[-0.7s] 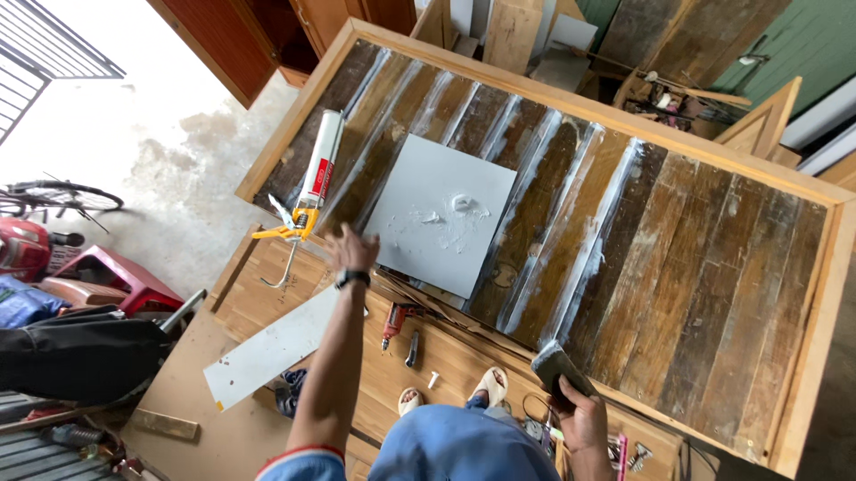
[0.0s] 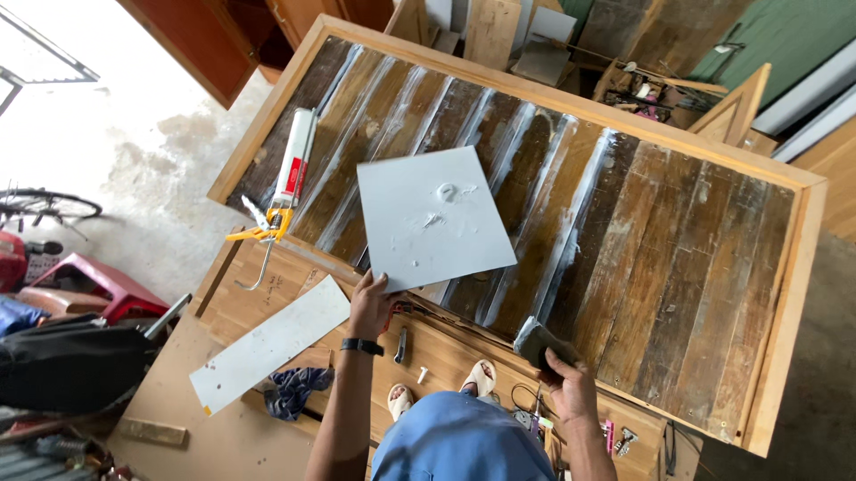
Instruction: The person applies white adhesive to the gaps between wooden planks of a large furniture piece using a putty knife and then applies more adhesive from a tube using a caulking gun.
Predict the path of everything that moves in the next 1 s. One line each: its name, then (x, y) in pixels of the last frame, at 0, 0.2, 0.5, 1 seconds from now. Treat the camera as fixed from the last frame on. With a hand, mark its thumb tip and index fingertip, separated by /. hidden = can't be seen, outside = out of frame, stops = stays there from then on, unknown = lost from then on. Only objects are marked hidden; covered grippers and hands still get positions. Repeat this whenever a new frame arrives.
square gray board with white adhesive: (435, 219) (448, 222) (486, 261) (484, 253)
dark putty knife: (542, 346) (557, 322) (567, 253) (515, 236)
left hand: (388, 281)/(390, 271) (399, 295)/(400, 285) (430, 310)/(426, 298) (428, 310)/(428, 311)
right hand: (548, 362)/(550, 353) (566, 334)/(568, 331) (573, 263)/(574, 251) (533, 243)/(512, 238)

